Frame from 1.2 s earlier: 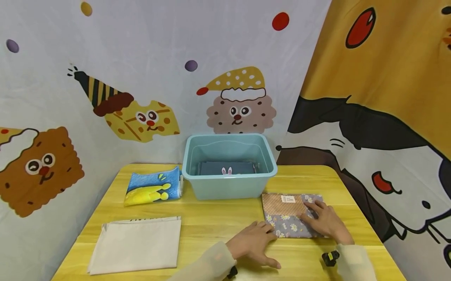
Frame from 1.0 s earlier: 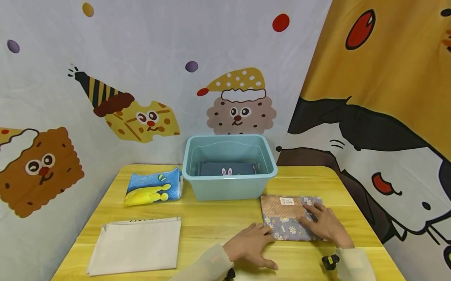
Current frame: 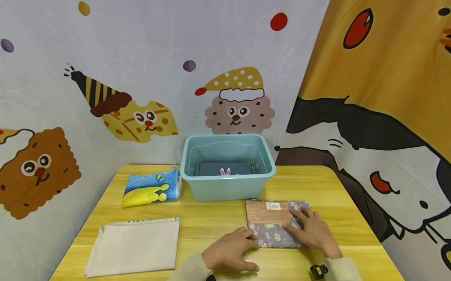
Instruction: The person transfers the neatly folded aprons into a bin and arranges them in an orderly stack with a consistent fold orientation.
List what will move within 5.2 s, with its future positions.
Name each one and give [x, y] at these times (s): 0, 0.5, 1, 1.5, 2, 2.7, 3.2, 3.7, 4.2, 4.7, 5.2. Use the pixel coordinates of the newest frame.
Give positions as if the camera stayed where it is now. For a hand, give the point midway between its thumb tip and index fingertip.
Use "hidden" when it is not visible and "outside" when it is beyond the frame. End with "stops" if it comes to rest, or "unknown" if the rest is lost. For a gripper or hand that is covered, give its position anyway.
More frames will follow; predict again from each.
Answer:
folded purple floral apron: [280, 224] [272, 225] [261, 227] [250, 228] [247, 229] [249, 229] [249, 230] [249, 230] [246, 230] [244, 229] [242, 224]
left hand: [262, 260] [252, 262] [240, 261] [228, 261] [224, 258] [219, 229] [218, 223] [215, 224] [213, 224] [215, 222] [209, 213]
right hand: [289, 219] [281, 220] [269, 222] [258, 223] [254, 223] [274, 218] [281, 225] [278, 230] [274, 228] [272, 223] [274, 216]

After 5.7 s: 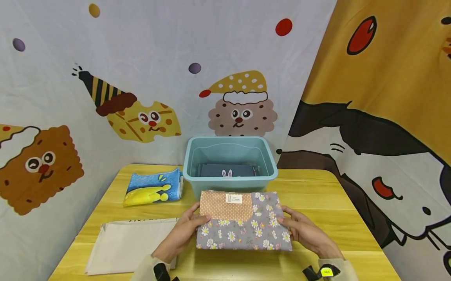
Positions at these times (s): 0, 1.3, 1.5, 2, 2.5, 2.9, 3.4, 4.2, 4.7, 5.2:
folded purple floral apron: [242, 220] [236, 193] [235, 187] [234, 172] [234, 162] [234, 156] [232, 152] [225, 169] stops
left hand: [207, 208] [200, 184] [197, 178] [197, 163] [199, 153] [202, 147] [201, 144] [194, 141] [199, 142] [194, 152]
right hand: [278, 213] [273, 187] [272, 180] [269, 167] [268, 157] [267, 152] [264, 147] [268, 144] [263, 144] [257, 154]

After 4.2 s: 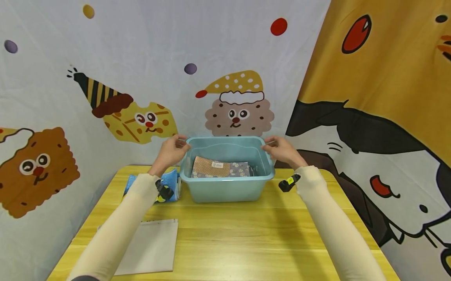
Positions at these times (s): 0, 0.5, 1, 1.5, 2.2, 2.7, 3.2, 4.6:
left hand: [190, 141] [196, 143] [191, 153] [179, 162] [163, 173] [141, 187] [131, 203] [131, 234]
right hand: [265, 144] [260, 144] [254, 154] [244, 165] [230, 178] [210, 193] [191, 208] [159, 241]

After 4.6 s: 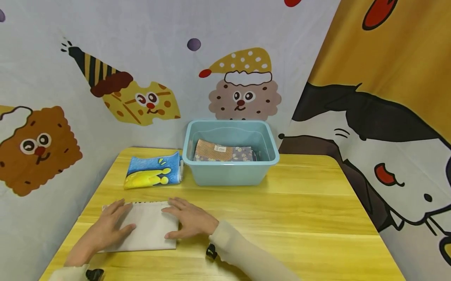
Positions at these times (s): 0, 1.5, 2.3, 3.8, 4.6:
folded cream apron: [138, 226] [146, 224] [162, 221] [192, 215] [205, 214]
left hand: [134, 217] [144, 217] [159, 213] [188, 206] [200, 206]
right hand: [163, 224] [170, 229] [185, 226] [214, 219] [227, 219]

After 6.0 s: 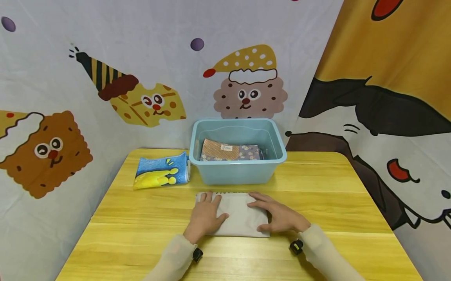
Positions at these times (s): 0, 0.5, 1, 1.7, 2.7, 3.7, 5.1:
folded cream apron: [230, 214] [233, 214] [233, 214] [233, 215] [235, 218] [235, 209] [236, 189]
left hand: [225, 206] [222, 204] [211, 200] [199, 205] [205, 210] [202, 198] [200, 177]
right hand: [254, 218] [259, 215] [263, 205] [266, 210] [266, 211] [267, 201] [273, 178]

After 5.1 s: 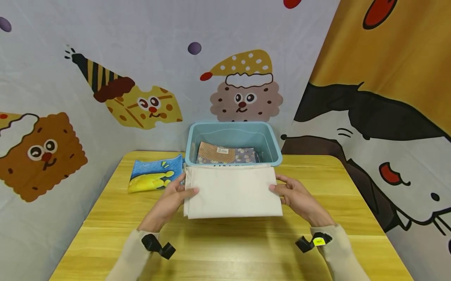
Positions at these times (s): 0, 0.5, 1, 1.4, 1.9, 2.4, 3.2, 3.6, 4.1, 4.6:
folded cream apron: [232, 191] [232, 178] [232, 164] [232, 155] [233, 144] [234, 138] [230, 156] stops
left hand: [196, 179] [196, 167] [198, 153] [199, 145] [200, 135] [203, 128] [194, 127] [197, 127] [192, 133] [181, 141]
right hand: [269, 180] [269, 168] [268, 155] [267, 147] [268, 138] [268, 130] [271, 130] [267, 133] [257, 137] [242, 144]

